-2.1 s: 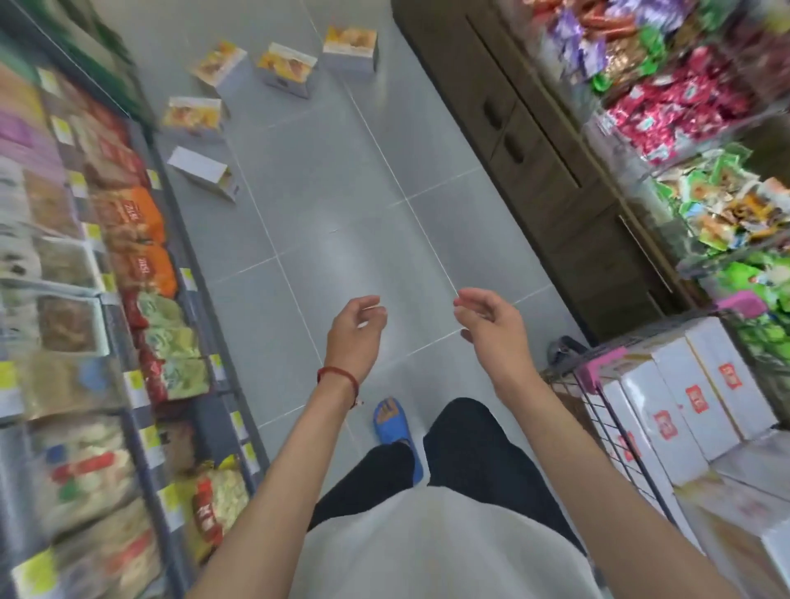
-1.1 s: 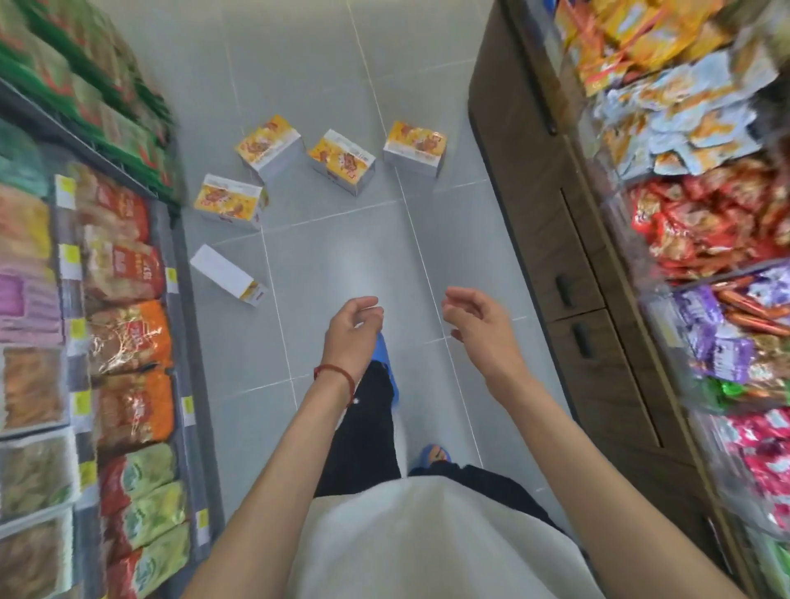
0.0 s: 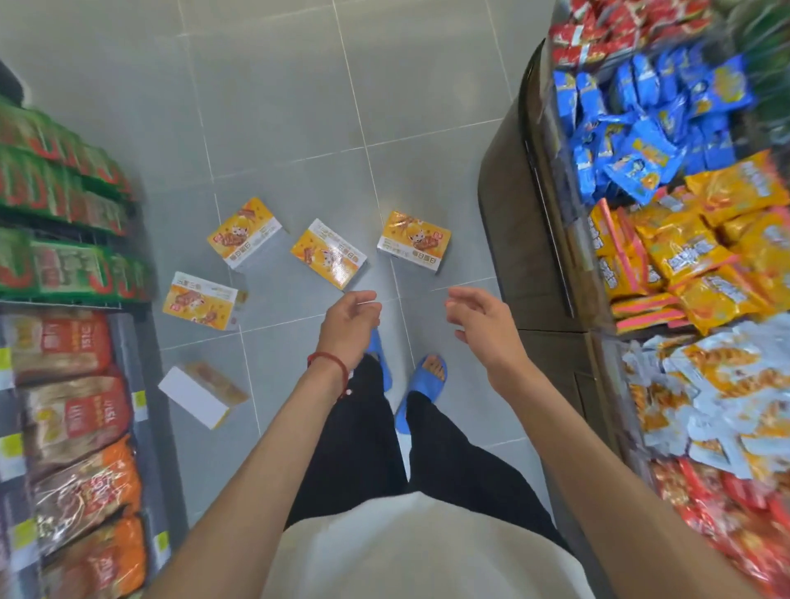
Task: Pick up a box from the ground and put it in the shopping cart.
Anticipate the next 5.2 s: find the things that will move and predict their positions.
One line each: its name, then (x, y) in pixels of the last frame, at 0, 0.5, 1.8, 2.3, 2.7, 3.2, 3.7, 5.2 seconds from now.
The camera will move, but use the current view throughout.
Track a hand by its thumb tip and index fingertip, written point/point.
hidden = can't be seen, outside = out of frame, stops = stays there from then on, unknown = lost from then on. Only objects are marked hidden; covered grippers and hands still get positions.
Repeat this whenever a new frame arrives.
yellow and white snack box: (413, 241) (413, 241) (417, 247) (414, 253) (417, 252) (426, 233) (446, 262) outside
left hand: (378, 306)/(380, 297) (370, 239)/(373, 236) (398, 219)/(388, 235) (397, 246)/(384, 245) (404, 241)/(394, 238) (411, 211)/(396, 204) (435, 228)/(430, 207) outside
right hand: (453, 305)/(448, 293) (439, 235)/(437, 231) (436, 232)/(450, 241) (427, 252)/(446, 245) (430, 251)/(445, 246) (442, 236)/(465, 230) (456, 279)/(489, 282) outside

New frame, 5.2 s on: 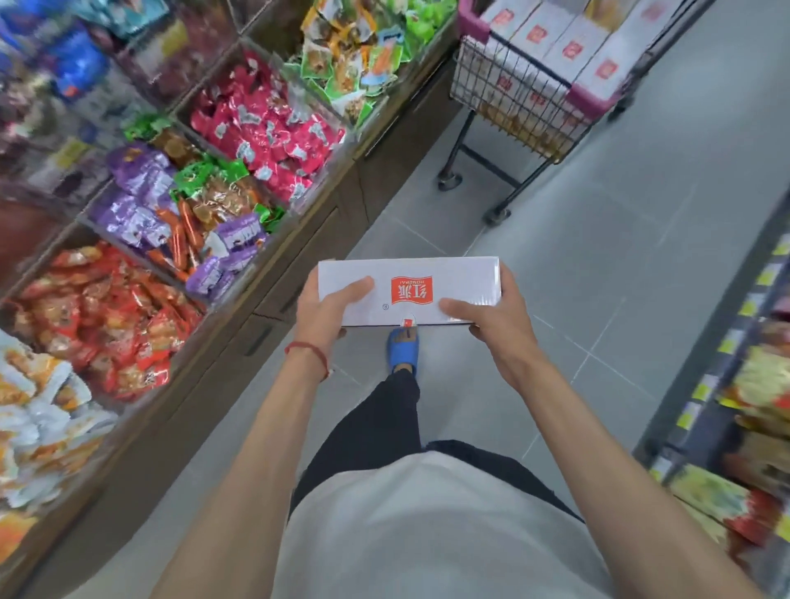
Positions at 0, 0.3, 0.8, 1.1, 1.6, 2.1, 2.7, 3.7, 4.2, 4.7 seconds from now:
yellow and white snack box: (409, 291) (469, 222) (604, 138) (691, 73) outside outside outside outside outside outside
left hand: (369, 278)/(345, 266) (439, 190)/(419, 178) (606, 88)/(579, 82) (705, 15)/(673, 11) outside outside outside outside outside outside
right hand: (441, 304)/(468, 268) (506, 228)/(539, 203) (663, 135)/(688, 118) (773, 58)/outside outside outside outside outside outside outside

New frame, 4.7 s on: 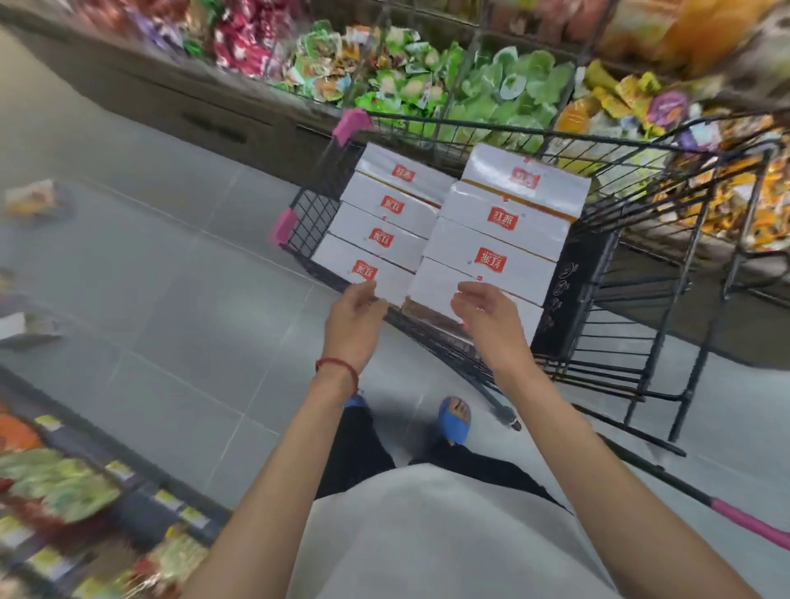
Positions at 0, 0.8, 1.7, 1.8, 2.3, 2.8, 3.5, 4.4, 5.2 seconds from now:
yellow and white snack box: (25, 327) (25, 327) (25, 327) (25, 327) (25, 327) (25, 327) (25, 327) (20, 336) outside
left hand: (382, 302)/(376, 284) (25, 370)/(23, 356) outside outside outside outside outside outside/(3, 331) outside
right hand: (455, 298)/(457, 282) (78, 336)/(82, 325) outside outside outside outside outside (34, 315)/(35, 322) outside/(2, 272)

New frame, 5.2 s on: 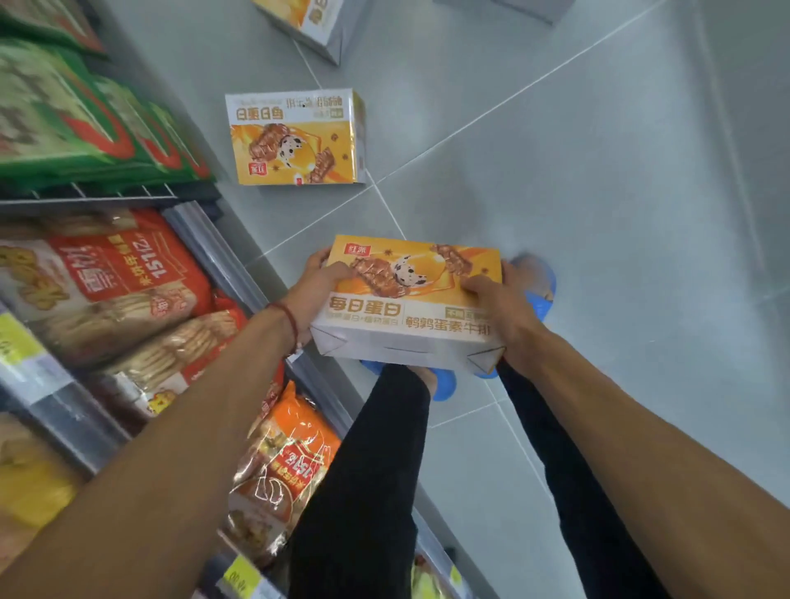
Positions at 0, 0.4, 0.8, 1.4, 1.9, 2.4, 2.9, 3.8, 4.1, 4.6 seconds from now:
yellow and white snack box: (410, 300) (520, 356) outside hidden hidden hidden hidden outside outside outside
left hand: (358, 276)/(339, 253) (401, 285)/(365, 261) (594, 530)/(463, 377) unknown
right hand: (466, 281)/(479, 266) (644, 365)/(690, 302) outside unknown

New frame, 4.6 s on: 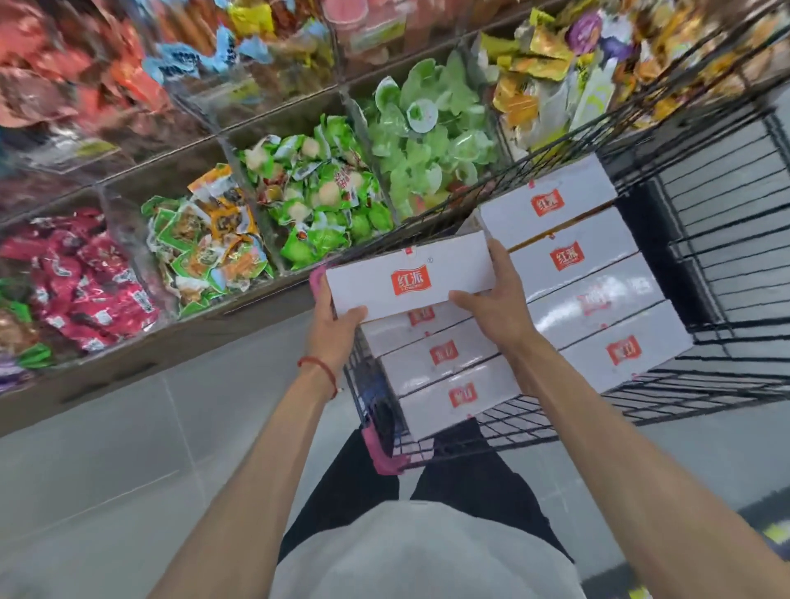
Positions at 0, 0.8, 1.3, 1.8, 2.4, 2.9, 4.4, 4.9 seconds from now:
yellow and white snack box: (410, 279) (407, 258) (412, 260) (412, 260) hidden hidden hidden hidden
left hand: (365, 311)/(337, 271) (366, 280)/(354, 257) (303, 342)/(298, 327) outside outside outside outside outside
right hand: (454, 300)/(478, 242) (451, 271)/(458, 235) (389, 331)/(394, 298) (276, 570)/(265, 532) outside outside outside outside

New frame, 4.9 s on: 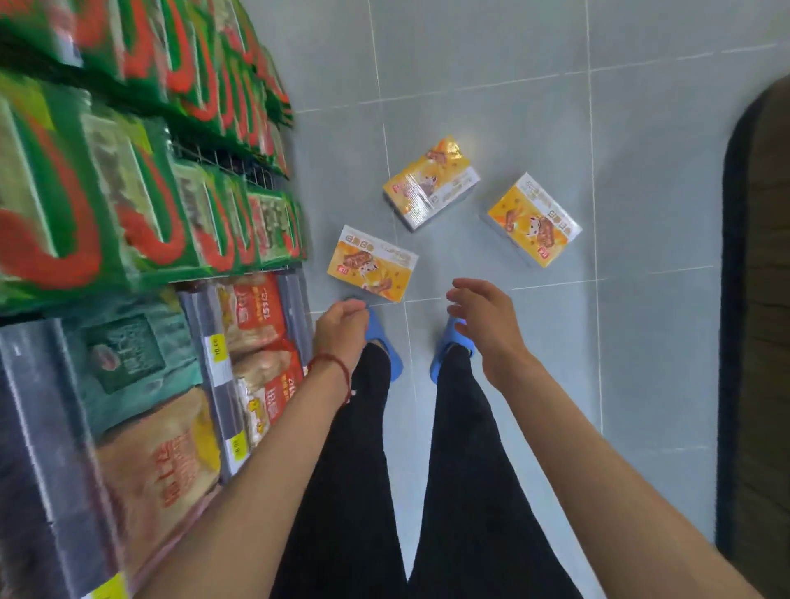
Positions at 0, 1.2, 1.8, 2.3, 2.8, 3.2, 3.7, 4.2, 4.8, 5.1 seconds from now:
yellow and white snack box: (373, 263) (374, 258) (389, 274) (407, 282) (473, 309) (555, 350) (673, 515) outside outside outside
left hand: (368, 312)/(368, 309) (353, 259)/(338, 261) (363, 247)/(353, 262) (384, 253)/(371, 263) (447, 274)/(422, 264) (536, 284)/(500, 284) (704, 407)/(665, 396) outside outside outside
right hand: (458, 296)/(453, 286) (384, 285)/(403, 271) (412, 255)/(424, 266) (437, 263)/(447, 264) (520, 294)/(537, 288) (649, 345)/(650, 338) outside/(771, 583) outside outside outside

